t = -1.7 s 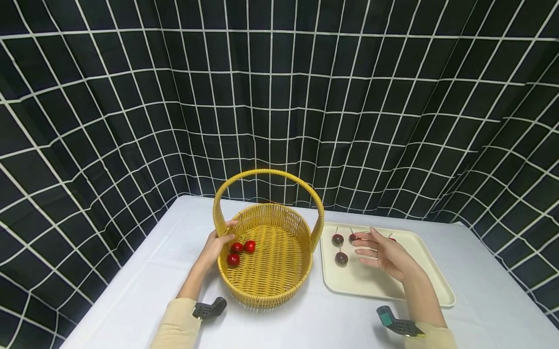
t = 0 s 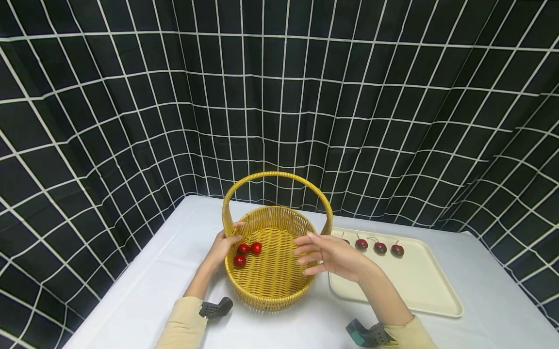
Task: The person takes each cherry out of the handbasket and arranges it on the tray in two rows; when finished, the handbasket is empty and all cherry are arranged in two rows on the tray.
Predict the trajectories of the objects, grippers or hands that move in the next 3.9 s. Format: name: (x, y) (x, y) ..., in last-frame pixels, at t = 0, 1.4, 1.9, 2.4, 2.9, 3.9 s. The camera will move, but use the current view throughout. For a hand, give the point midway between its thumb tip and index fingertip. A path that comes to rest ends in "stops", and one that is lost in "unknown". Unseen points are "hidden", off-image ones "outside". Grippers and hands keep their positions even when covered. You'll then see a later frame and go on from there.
right hand: (306, 241) (260, 250) (250, 253) (244, 258) (239, 267) (247, 261)

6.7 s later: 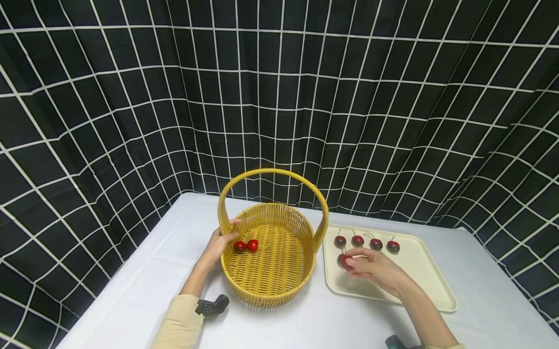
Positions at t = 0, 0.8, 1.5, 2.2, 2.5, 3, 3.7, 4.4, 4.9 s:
red cherry: (348, 263) (362, 263) stops
right hand: (353, 259) (367, 262) (367, 259) (368, 259) (369, 260) (372, 260) (373, 258) (374, 258) (382, 250)

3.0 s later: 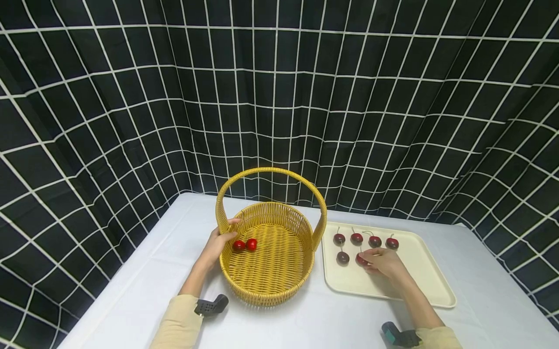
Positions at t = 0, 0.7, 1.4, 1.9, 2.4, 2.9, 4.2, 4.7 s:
right hand: (371, 258) (372, 256) (373, 256) (381, 248) (382, 239) (367, 238) (298, 238) (283, 237)

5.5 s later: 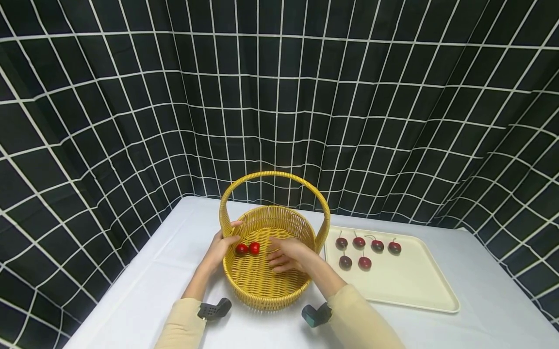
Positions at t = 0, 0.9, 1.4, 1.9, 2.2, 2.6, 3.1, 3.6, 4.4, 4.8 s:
red cherry: (254, 248) (254, 248) (254, 248) (249, 253) (247, 256) (247, 256) (248, 256) (250, 250) (263, 240) (269, 243)
right hand: (273, 245) (268, 240) (263, 239) (255, 245) (249, 255) (250, 257) (251, 259) (253, 252) (267, 240) (275, 243)

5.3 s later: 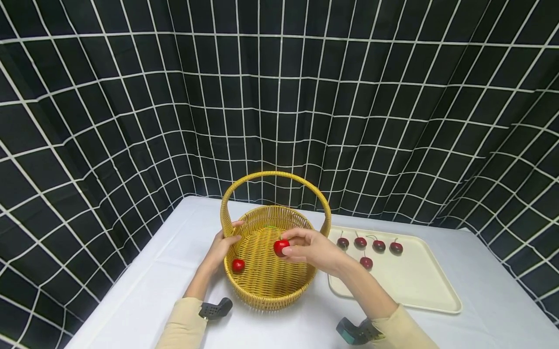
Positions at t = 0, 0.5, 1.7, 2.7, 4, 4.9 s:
red cherry: (281, 247) (299, 255) (361, 267) (386, 268) stops
right hand: (288, 247) (305, 255) (367, 266) (394, 269) (394, 264) (392, 264)

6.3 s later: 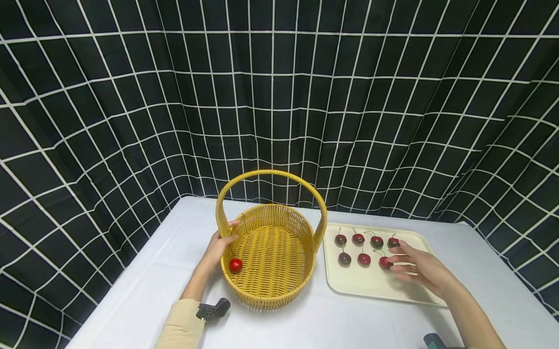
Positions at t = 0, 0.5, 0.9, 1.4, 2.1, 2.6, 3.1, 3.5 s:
right hand: (401, 249) (382, 246) (363, 247) (332, 249) (297, 242) (273, 245) (257, 250) (248, 252)

